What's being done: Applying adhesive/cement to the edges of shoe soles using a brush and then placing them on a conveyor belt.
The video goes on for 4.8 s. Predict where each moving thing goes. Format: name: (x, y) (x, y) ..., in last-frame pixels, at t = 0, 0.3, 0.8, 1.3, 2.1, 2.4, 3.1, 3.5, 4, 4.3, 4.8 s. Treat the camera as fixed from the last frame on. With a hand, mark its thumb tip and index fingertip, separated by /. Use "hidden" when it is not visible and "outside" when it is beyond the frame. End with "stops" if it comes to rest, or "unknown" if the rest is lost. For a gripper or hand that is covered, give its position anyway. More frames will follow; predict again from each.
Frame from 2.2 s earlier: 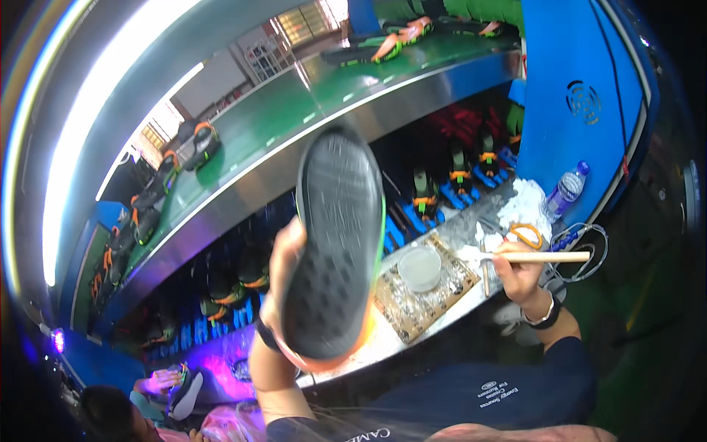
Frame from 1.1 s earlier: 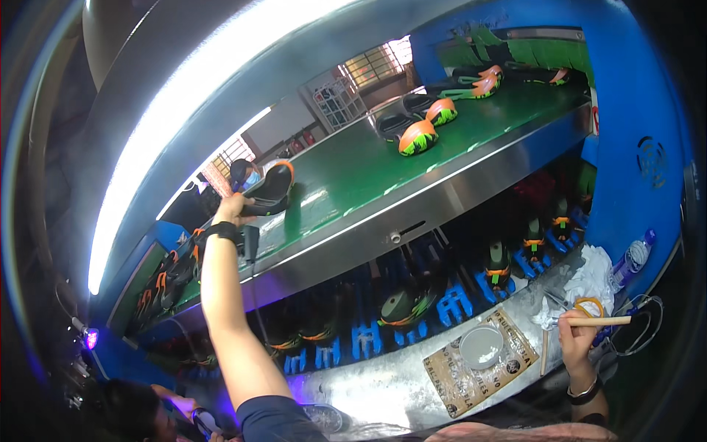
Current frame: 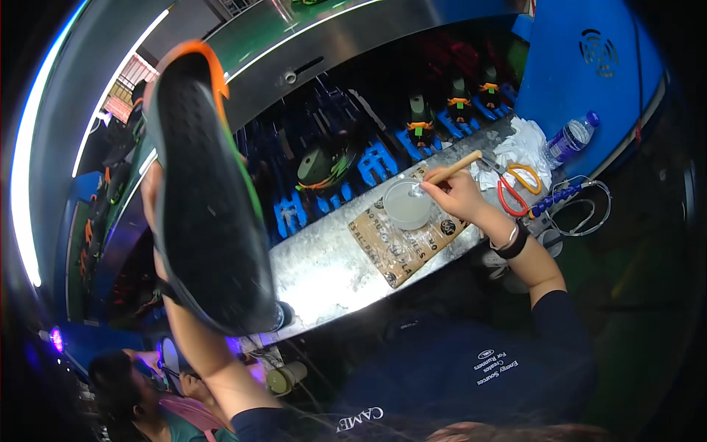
wooden-handled glue brush: (447, 172) (438, 178) (433, 193) (436, 192) (410, 224) (415, 219) (424, 219) (429, 229) (403, 226) (407, 239) (411, 278)
black sole with orange-green trim: (207, 193) (306, 298) hidden hidden hidden hidden (333, 320) (336, 319) (342, 308) (339, 301) (330, 294)
left hand: (167, 158)/(216, 145) (278, 271)/(327, 265) unknown
right hand: (425, 186)/(428, 184) (418, 195)/(421, 190) (414, 213)/(418, 210) (416, 212)/(419, 209) (377, 233)/(377, 227) (385, 229)/(386, 224) (391, 244)/(390, 240) (396, 252)/(394, 246) (371, 247)/(374, 243) (371, 263)/(373, 260) (370, 300)/(373, 296)

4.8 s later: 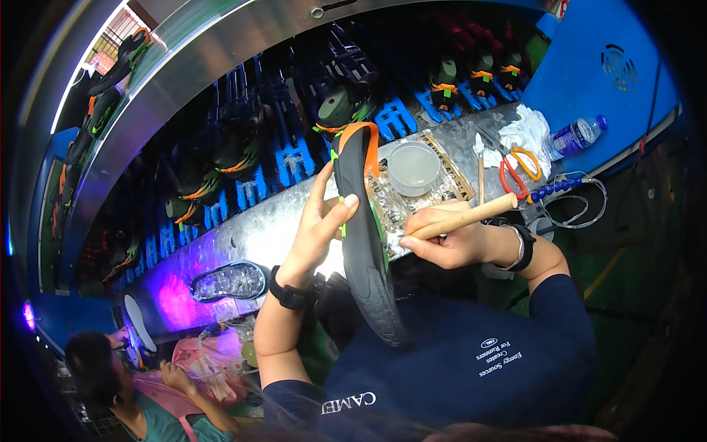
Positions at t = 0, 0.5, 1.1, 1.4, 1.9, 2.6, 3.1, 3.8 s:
wooden-handled glue brush: (455, 221) (473, 206) (487, 149) (515, 166) (538, 176) (518, 173) (509, 171) (464, 140)
black sole with orange-green trim: (365, 232) (361, 229) (341, 213) (141, 98) outside outside outside hidden
black sole with orange-green trim: hidden hidden hidden hidden hidden (97, 87) (64, 86) (174, 197)
left hand: (350, 198)/(333, 164) (347, 195)/(332, 164) (314, 180)/(312, 153) (120, 197)/(102, 133) outside (113, 95)/(80, 124) unknown
right hand: (408, 243)/(412, 238) (421, 236)/(421, 234) (456, 153)/(454, 150) (490, 167)/(489, 168) (512, 171)/(510, 172) (497, 172)/(495, 172) (487, 172)/(485, 170) (435, 151)/(438, 151)

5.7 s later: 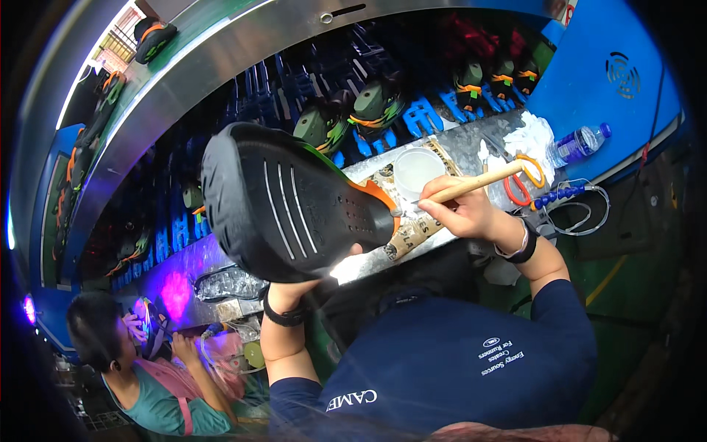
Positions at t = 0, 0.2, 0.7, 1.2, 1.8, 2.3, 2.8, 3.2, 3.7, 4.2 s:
wooden-handled glue brush: (464, 188) (463, 194) (464, 189) (457, 191) (456, 192) (441, 210) (437, 205) (432, 202) (438, 206) (555, 219)
black sole with orange-green trim: (300, 207) (301, 217) (299, 217) (299, 191) (319, 183) (331, 189) (346, 196) (356, 207) (357, 206) outside
left hand: (359, 254)/(339, 214) (359, 254)/(338, 214) (357, 251)/(337, 214) (345, 242)/(321, 201) (330, 220)/(308, 174) (337, 222)/(320, 180) (357, 233)/(335, 187) (368, 246)/(346, 194) (363, 237)/(340, 192) outside
right hand: (424, 207)/(426, 204) (424, 214)/(426, 212) (424, 202)/(427, 201) (421, 213)/(423, 211) (415, 210)/(417, 209) (397, 219)/(398, 216) (390, 202)/(395, 199) (383, 194)/(391, 189) (393, 201)/(398, 194) (521, 207)/(526, 201)

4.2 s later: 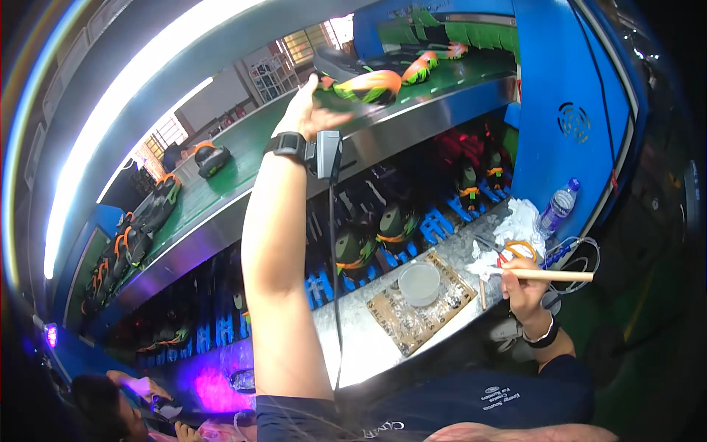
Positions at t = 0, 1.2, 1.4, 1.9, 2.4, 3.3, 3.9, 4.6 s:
wooden-handled glue brush: (532, 274) (525, 254) (524, 259) (519, 265) (470, 252) (453, 255) (451, 266) (431, 278)
black sole with orange-green trim: (359, 86) (384, 76) (384, 76) (384, 76) hidden hidden hidden hidden
black sole with orange-green trim: (211, 159) (246, 141) (273, 146) (240, 157) (351, 343) (357, 353) (376, 356) (383, 361)
left hand: (320, 86)/(321, 110) (213, 183)/(211, 157) (273, 167)/(246, 138) (230, 143)/(245, 146) (321, 319)/(364, 311) (332, 323)/(369, 317) (352, 322)/(386, 319) (362, 322)/(393, 320)
right hand: (505, 274)/(508, 269) (500, 255)/(502, 251) (499, 260)/(501, 256) (494, 269)/(495, 266) (448, 263)/(448, 259) (437, 270)/(440, 268) (425, 282)/(426, 277) (405, 289)/(406, 284)

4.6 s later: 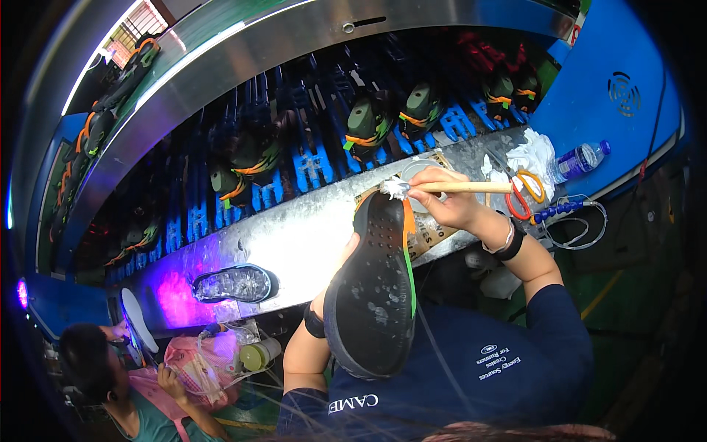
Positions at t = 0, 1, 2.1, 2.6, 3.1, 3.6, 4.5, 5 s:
wooden-handled glue brush: (449, 188) (458, 177) (441, 216) (448, 257) (471, 197) (460, 195) (446, 175) (443, 196)
black sole with orange-green trim: (373, 283) (377, 277) (374, 258) (357, 239) (355, 250) (348, 250) (348, 259) (345, 256)
left hand: (353, 230)/(390, 231) (354, 233)/(383, 233) (356, 225)/(373, 229) (343, 219)/(349, 206) (335, 236)/(346, 211) (331, 242)/(343, 213) stops
right hand: (413, 194)/(415, 188) (424, 192)/(425, 188) (401, 230)/(405, 229) (403, 266)/(411, 266) (423, 215)/(421, 208) (412, 211)/(414, 206) (404, 183)/(405, 179) (392, 212)/(394, 212)

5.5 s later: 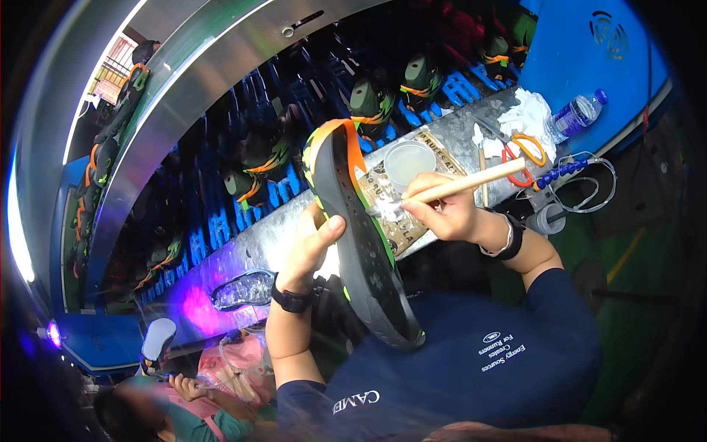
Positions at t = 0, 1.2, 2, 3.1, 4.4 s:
wooden-handled glue brush: (455, 187) (519, 170) (508, 164) (500, 168) (454, 157)
black sole with orange-green trim: (358, 234) outside outside outside hidden
black sole with orange-green trim: hidden hidden (104, 121) (66, 160) (305, 223)
left hand: (339, 218)/(348, 192) outside (116, 126)/(85, 154) (75, 154)/(37, 195) (292, 253)/(294, 217)
right hand: (409, 206)/(409, 203) (495, 175)/(494, 175) (488, 168)/(487, 167) (479, 173)/(478, 170) (430, 171)/(433, 170)

